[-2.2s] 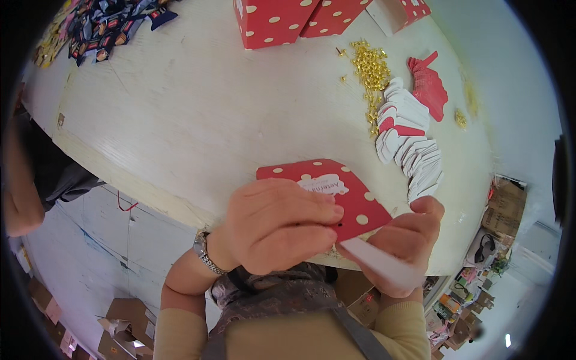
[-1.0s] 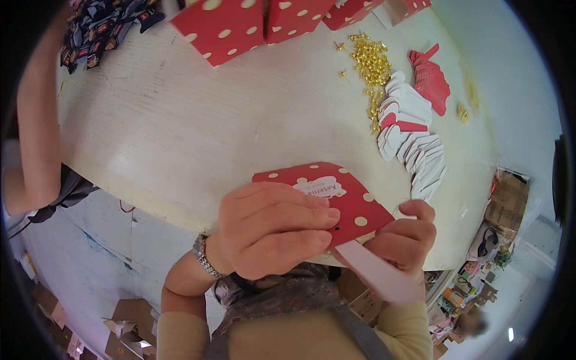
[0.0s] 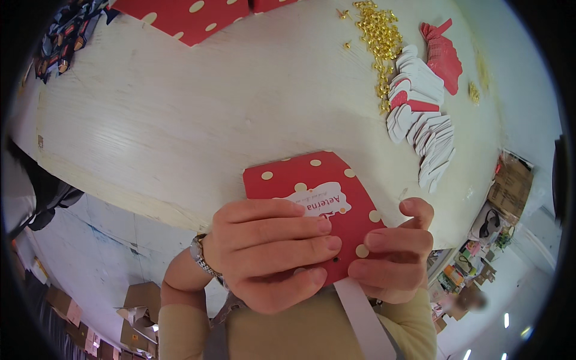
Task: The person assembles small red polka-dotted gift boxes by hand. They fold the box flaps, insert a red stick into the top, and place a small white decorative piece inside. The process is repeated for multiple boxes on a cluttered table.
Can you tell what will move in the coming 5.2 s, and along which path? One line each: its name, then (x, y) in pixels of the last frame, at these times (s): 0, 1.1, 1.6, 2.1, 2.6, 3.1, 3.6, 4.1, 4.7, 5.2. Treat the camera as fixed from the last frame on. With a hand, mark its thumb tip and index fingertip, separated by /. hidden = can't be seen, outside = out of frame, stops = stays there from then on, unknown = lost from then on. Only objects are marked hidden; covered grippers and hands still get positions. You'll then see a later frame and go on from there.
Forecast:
red polka-dot gift box: (315, 207) (313, 219) (325, 204) (310, 220) (319, 207) (324, 203) (322, 204) (322, 202) (319, 199) (305, 203)
red and white paper strip tag: (362, 317) (358, 326) (370, 173) (311, 238) (284, 262) (297, 263) (294, 268) (289, 260) (281, 261) (291, 278)
left hand: (312, 264)/(318, 272) (317, 275)/(318, 291) (322, 217)/(309, 229) (284, 239)/(339, 285) (278, 241)/(265, 231) (309, 257)/(284, 229) (310, 268)/(285, 229) (303, 258)/(279, 224) (290, 257)/(267, 231) (287, 261)/(288, 250)
right hand: (346, 256)/(341, 269) (354, 276)/(357, 293) (331, 213)/(353, 205) (301, 222)/(341, 196) (309, 253)/(349, 245) (320, 259)/(356, 243) (307, 255)/(353, 241) (307, 255)/(352, 241) (306, 255)/(348, 241) (321, 255)/(335, 241)

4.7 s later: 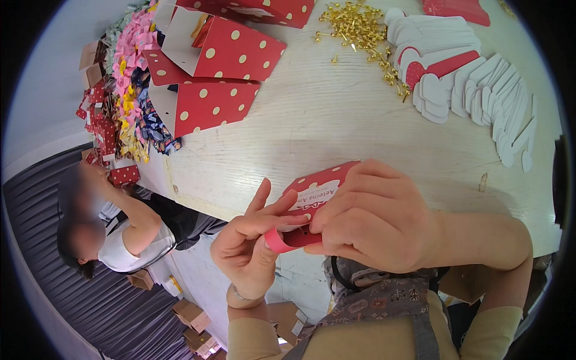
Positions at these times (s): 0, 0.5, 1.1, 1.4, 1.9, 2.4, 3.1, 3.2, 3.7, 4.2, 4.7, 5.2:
red polka-dot gift box: (315, 200) (312, 204) (313, 207) (312, 198) (308, 211) (313, 221) (340, 235) (341, 235) (342, 235) (469, 329) hidden hidden
red polka-dot gift box: (207, 103) (207, 103) (207, 103) (207, 103) (207, 103) (207, 103) (207, 103) (207, 103) (207, 103) (197, 99) (344, 160) (368, 189)
red and white paper strip tag: (276, 240) (298, 261) (304, 261) (303, 254) (298, 255) (308, 218) (331, 217) (331, 222) (331, 233) (468, 321) hidden hidden
left hand: (279, 237)/(281, 223) (316, 253)/(301, 239) (316, 253)/(306, 222) (324, 249)/(305, 230) (325, 254)/(297, 236) (323, 230)/(307, 220) (335, 218)/(328, 214) (336, 222)/(328, 216) (337, 231)/(330, 231) (213, 125)/(174, 122) (372, 271)/(272, 260) (317, 216)/(317, 181)
right hand: (314, 245)/(339, 234) (325, 246)/(325, 233) (329, 242)/(322, 238) (324, 243)/(326, 234) (320, 249)/(317, 228) (329, 227)/(336, 225) (326, 234)/(323, 217) (330, 237)/(323, 219) (348, 240)/(352, 236) (468, 309)/(470, 286) (371, 224)/(398, 186) (397, 209)/(409, 180)

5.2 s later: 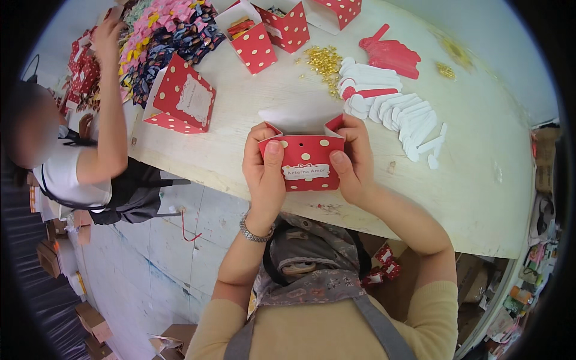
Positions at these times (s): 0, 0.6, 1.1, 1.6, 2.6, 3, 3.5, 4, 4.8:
left hand: (273, 141)/(274, 130) (270, 151)/(279, 151) (284, 132)/(279, 130) (284, 129)/(284, 124) (301, 141)/(290, 119) (271, 122)/(276, 113) (289, 122)/(279, 99) (279, 115)/(274, 101) (278, 119)/(278, 104)
right hand: (326, 157)/(335, 138) (325, 162)/(336, 143) (327, 143)/(337, 134) (326, 136)/(314, 130) (310, 155)/(322, 112) (308, 129)/(312, 108) (308, 116)/(307, 101) (307, 124)/(304, 103) (317, 123)/(306, 116)

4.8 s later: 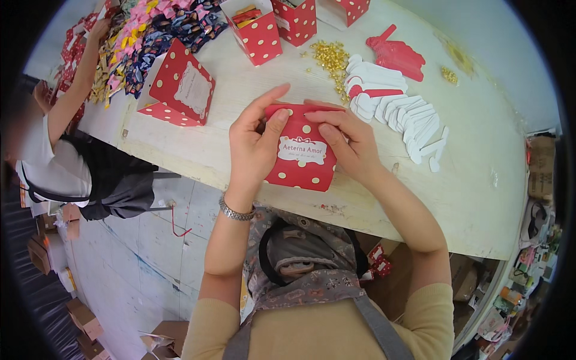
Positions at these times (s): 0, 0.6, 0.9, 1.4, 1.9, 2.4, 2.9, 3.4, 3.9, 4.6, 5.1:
red polka-dot gift box: (301, 148) (300, 156) (295, 140) (284, 151) (299, 145) (304, 140) (290, 135) (291, 136) (301, 130) (300, 136) (301, 137)
red and white paper strip tag: hidden hidden hidden (435, 147) (457, 119) (288, 165) (267, 107) (292, 122) (307, 138) (307, 191) (274, 169)
gold split-pin fastener: hidden hidden hidden hidden hidden hidden (347, 94) (292, 125) hidden hidden hidden
left hand: (284, 115)/(285, 99) (276, 113)/(282, 114) (293, 124)/(276, 98) (259, 143)/(260, 133) (274, 139)/(275, 135) (278, 137)/(284, 132) (272, 121)/(267, 115) (281, 129)/(277, 120) (288, 149)/(288, 144) (293, 159)/(296, 155) (290, 157)/(283, 150)
right hand: (327, 121)/(315, 113) (319, 135)/(311, 126) (311, 150)/(311, 134) (420, 160)/(426, 154) (443, 152)/(435, 146) (336, 119)/(336, 114) (350, 105)/(355, 102) (297, 141)/(305, 129) (299, 157)/(306, 144) (304, 168)/(309, 150) (309, 163)/(310, 153)

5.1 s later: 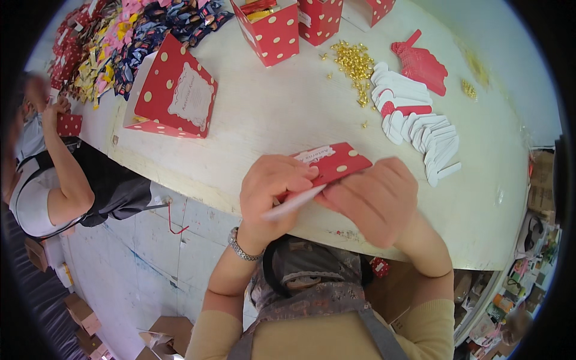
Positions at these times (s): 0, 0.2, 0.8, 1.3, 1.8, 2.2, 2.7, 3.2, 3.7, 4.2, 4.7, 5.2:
red polka-dot gift box: (326, 166) (328, 170) (324, 171) (309, 172) (298, 170) (307, 163) (308, 161) (306, 165) (308, 165) (310, 169) (312, 174) (315, 187)
red and white paper strip tag: (293, 203) (302, 231) (306, 229) (304, 155) (286, 189) (293, 187) (290, 189) (295, 207) (302, 207) (309, 210) (309, 189) (316, 165)
left hand: (311, 186)/(304, 183) (313, 192)/(309, 195) (314, 200)/(310, 190) (296, 173)/(304, 166) (272, 176)/(300, 186) (277, 183)/(291, 167) (287, 184)/(285, 173) (289, 206)/(297, 185) (295, 198)/(297, 189) (295, 195)/(297, 193) (297, 190)/(303, 168) (302, 178)/(304, 164)
right hand: (333, 197)/(337, 190) (344, 201)/(339, 197) (341, 205)/(344, 192) (310, 201)/(330, 180) (305, 203)/(325, 183) (308, 201)/(330, 189) (315, 202)/(334, 189) (320, 195)/(333, 190) (319, 198)/(327, 187) (321, 204)/(325, 192) (312, 196)/(331, 180) (322, 175)/(329, 153)

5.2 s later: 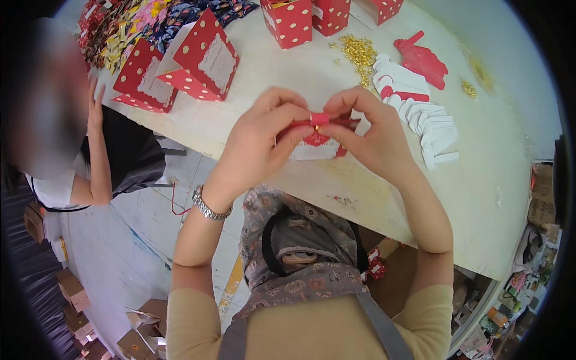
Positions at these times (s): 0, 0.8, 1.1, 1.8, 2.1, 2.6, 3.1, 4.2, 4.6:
red polka-dot gift box: (317, 139) (338, 149) (347, 180) hidden hidden hidden hidden hidden hidden
red polka-dot gift box: (202, 59) (202, 59) (220, 72) (276, 116) (294, 131) (325, 144) (318, 141) (320, 147) (321, 146)
red and white paper strip tag: (319, 120) (339, 128) (343, 155) hidden hidden hidden hidden hidden hidden
gold split-pin fastener: (317, 129) (337, 137) hidden hidden hidden hidden hidden hidden hidden
left hand: (305, 131)/(308, 118) (327, 134)/(324, 123) (273, 116)/(266, 86) (299, 164)/(207, 118) (289, 164)/(244, 102) (305, 171)/(276, 138) (295, 115)/(293, 125) (302, 114)/(306, 107) (301, 110)/(311, 102)
right hand: (323, 130)/(330, 110) (339, 138)/(345, 130) (349, 167)/(341, 145) (316, 174)/(328, 140) (347, 165)/(361, 141) (335, 190)/(362, 154) (340, 130)/(347, 129) (345, 121)/(338, 108) (350, 130)/(339, 123)

